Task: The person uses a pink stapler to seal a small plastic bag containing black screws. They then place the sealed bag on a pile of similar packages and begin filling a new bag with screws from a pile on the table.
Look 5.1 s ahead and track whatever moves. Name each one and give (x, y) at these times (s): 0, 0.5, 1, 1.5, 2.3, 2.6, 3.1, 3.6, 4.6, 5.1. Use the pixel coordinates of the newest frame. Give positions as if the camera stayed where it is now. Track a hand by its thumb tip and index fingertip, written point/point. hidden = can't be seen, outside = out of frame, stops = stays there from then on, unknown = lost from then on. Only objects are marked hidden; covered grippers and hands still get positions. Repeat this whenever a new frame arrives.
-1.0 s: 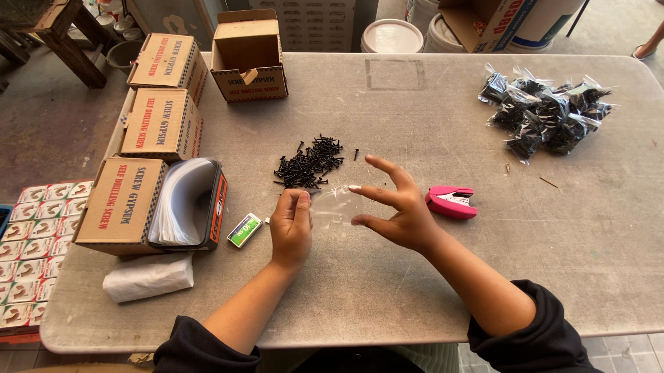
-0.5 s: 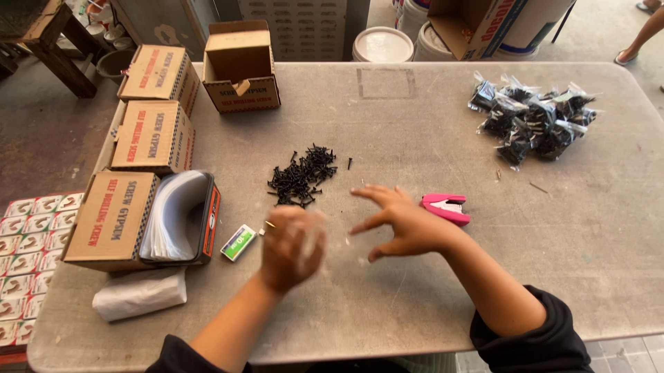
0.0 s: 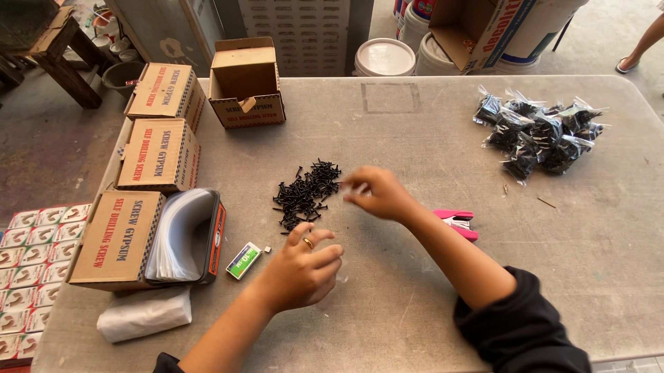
small clear plastic bag: (332, 285) (318, 256) (328, 234) (328, 239) stops
pinch of black screws: hidden (336, 197) (332, 222) (336, 225) (326, 228) (324, 232) (326, 237) (329, 241) (329, 249) (330, 256)
black screw: hidden hidden hidden hidden hidden hidden (355, 239) (396, 266) (399, 249) hidden
left hand: (340, 275)/(335, 265) (317, 243)/(322, 237) (320, 249)/(332, 243) (320, 251)/(334, 246) (322, 250)/(331, 250) (321, 251)/(331, 250) (318, 248)/(327, 249) stops
right hand: (344, 198)/(340, 186) (344, 196)/(336, 190) (338, 225)/(326, 219) (335, 233)/(323, 224) (328, 235)/(324, 228) (324, 236)/(320, 226) (332, 225)/(330, 218) (323, 228)/(321, 223) (404, 254)/(401, 252) (388, 230)/(389, 228)

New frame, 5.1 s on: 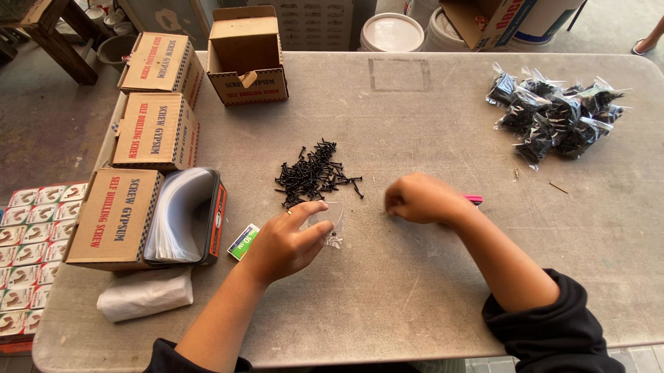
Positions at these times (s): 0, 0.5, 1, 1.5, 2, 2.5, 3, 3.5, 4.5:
black screw: hidden (355, 166) (355, 166) (372, 189) (377, 198) (374, 207) (346, 197) hidden hidden
right hand: (392, 213)/(393, 211) (362, 201)/(366, 198) (340, 197)/(333, 187) (368, 183)/(365, 180) (383, 206)/(373, 198) (378, 223)/(375, 206) (352, 202)/(349, 198) (347, 184)/(346, 179) (344, 188)/(344, 187)

